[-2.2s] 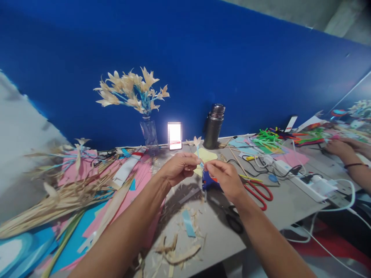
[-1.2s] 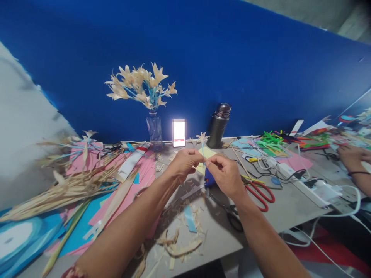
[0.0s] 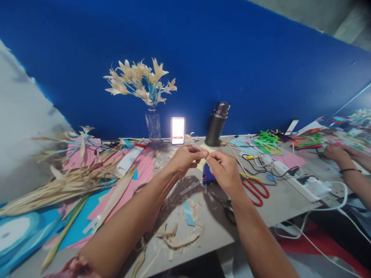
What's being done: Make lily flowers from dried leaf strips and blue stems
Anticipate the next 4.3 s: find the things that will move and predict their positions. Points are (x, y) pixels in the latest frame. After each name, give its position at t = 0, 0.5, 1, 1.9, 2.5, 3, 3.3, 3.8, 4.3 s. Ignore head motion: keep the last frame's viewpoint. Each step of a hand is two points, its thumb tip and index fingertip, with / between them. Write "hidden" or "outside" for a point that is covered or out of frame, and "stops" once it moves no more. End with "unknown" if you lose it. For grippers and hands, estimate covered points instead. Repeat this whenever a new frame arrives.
dried-leaf lily with blue stem: (192, 142) (189, 139) (198, 135) (203, 133) (215, 136) (222, 141) (228, 143) (228, 140) (235, 146)
left hand: (212, 153)/(205, 155) (210, 148)/(196, 154) (212, 154)/(206, 159) (211, 151)/(204, 155) (214, 157)/(207, 161) (220, 163)/(210, 167) (222, 166)/(211, 170) stops
right hand: (208, 156)/(206, 162) (206, 161)/(201, 160) (216, 157)/(213, 156) (206, 159)/(206, 162) (211, 157)/(207, 164) (218, 155)/(213, 155) (221, 156)/(216, 160) (221, 156)/(214, 157) (223, 157)/(217, 159)

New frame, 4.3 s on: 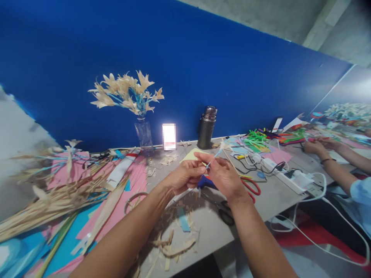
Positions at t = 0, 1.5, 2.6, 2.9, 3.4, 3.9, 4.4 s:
dried-leaf lily with blue stem: (221, 149) (199, 153) (131, 128) (151, 133) (158, 136) (165, 141) (167, 146)
left hand: (210, 169)/(202, 174) (204, 175)/(200, 175) (148, 144)/(143, 147) (167, 149)/(160, 158) (167, 155)/(167, 158) (172, 155)/(167, 161) (174, 157)/(168, 163)
right hand: (210, 161)/(206, 163) (198, 163)/(192, 163) (193, 165)/(191, 163) (168, 163)/(170, 160) (171, 160)/(171, 165) (168, 163)/(169, 170) (168, 165)/(169, 170)

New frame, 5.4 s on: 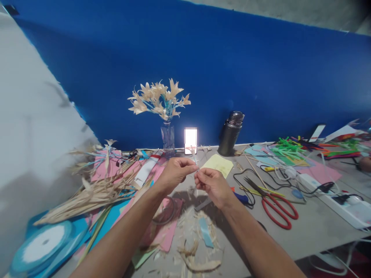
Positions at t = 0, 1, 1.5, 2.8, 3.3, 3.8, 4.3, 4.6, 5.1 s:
dried-leaf lily with blue stem: (194, 154) (195, 156) (195, 156) (192, 160) (194, 159) (195, 160) (196, 161) (193, 160) (199, 161)

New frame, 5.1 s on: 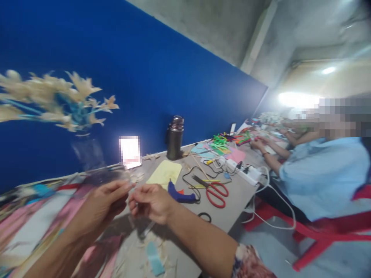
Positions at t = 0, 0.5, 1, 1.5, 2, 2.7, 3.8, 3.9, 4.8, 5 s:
dried-leaf lily with blue stem: (134, 181) (136, 181) (130, 177) (130, 178) (129, 180) (139, 180) (150, 171) (150, 171) (143, 166) (141, 166)
left hand: (137, 185)/(131, 194) (141, 186)/(132, 196) (133, 187)/(129, 194) (132, 187)/(129, 193) (134, 188)/(133, 193) (140, 197)/(133, 203) (129, 191)/(131, 200) (138, 187)/(141, 199) (141, 191)/(134, 196) (139, 189)/(136, 193)
right hand: (128, 193)/(129, 199) (132, 192)/(128, 205) (129, 197)/(131, 203) (128, 200)/(133, 204) (130, 197)/(134, 203) (134, 190)/(139, 192) (146, 182)/(149, 186) (145, 182)/(149, 186) (148, 180)/(147, 189) (147, 177)/(145, 186)

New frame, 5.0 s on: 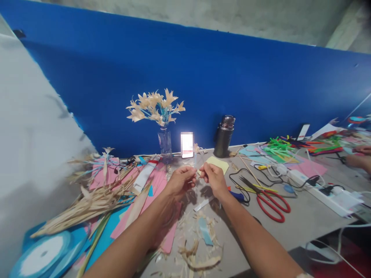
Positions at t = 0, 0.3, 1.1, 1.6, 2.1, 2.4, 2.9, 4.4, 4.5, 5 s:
dried-leaf lily with blue stem: (199, 153) (203, 155) (202, 166) (203, 170) (201, 172) (196, 178) (188, 167) (145, 242) stops
left hand: (199, 169)/(194, 172) (203, 173)/(200, 177) (200, 177)/(195, 180) (198, 178)/(194, 179) (199, 177)/(193, 179) (197, 180)/(199, 177) (195, 183)/(195, 186) (155, 205)/(155, 214) (155, 206)/(155, 215) (149, 196)/(150, 204)
right hand: (203, 162)/(200, 169) (205, 162)/(197, 164) (196, 170)/(199, 177) (194, 171)/(192, 175) (195, 172)/(194, 179) (196, 174)/(194, 180) (191, 178)/(191, 182) (163, 166)/(163, 168) (158, 165)/(158, 165) (154, 164)/(151, 165)

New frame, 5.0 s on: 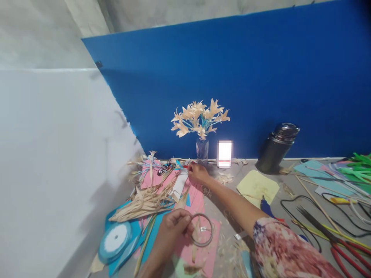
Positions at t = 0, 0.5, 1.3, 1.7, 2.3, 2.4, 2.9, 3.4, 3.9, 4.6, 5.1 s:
dried-leaf lily with blue stem: (193, 268) (212, 199) (238, 194) (234, 197) (238, 193) (237, 191) (227, 192) (228, 193) (225, 193) (228, 197) (230, 192)
dried-leaf lily with blue stem: hidden (201, 172) (290, 215) (283, 214) (270, 210) (268, 209) (256, 208) (250, 205) (249, 200) (255, 203) (256, 201)
left hand: (193, 215)/(193, 222) (219, 201)/(217, 200) (240, 219)/(236, 218) (235, 219)/(230, 217) (240, 223)/(235, 221) (240, 223)/(234, 220) (238, 225)/(230, 219) (239, 226)/(229, 220) (238, 226)/(229, 221) (240, 227)/(234, 225) (240, 227)/(233, 223)
right hand: (191, 171)/(189, 171) (223, 207)/(223, 212) (253, 215)/(254, 214) (249, 222)/(251, 224) (244, 221)/(248, 226) (240, 218)/(243, 224) (241, 219)/(240, 226) (238, 218)/(238, 223) (238, 220)/(240, 229) (239, 219)/(236, 226) (239, 216)/(245, 237)

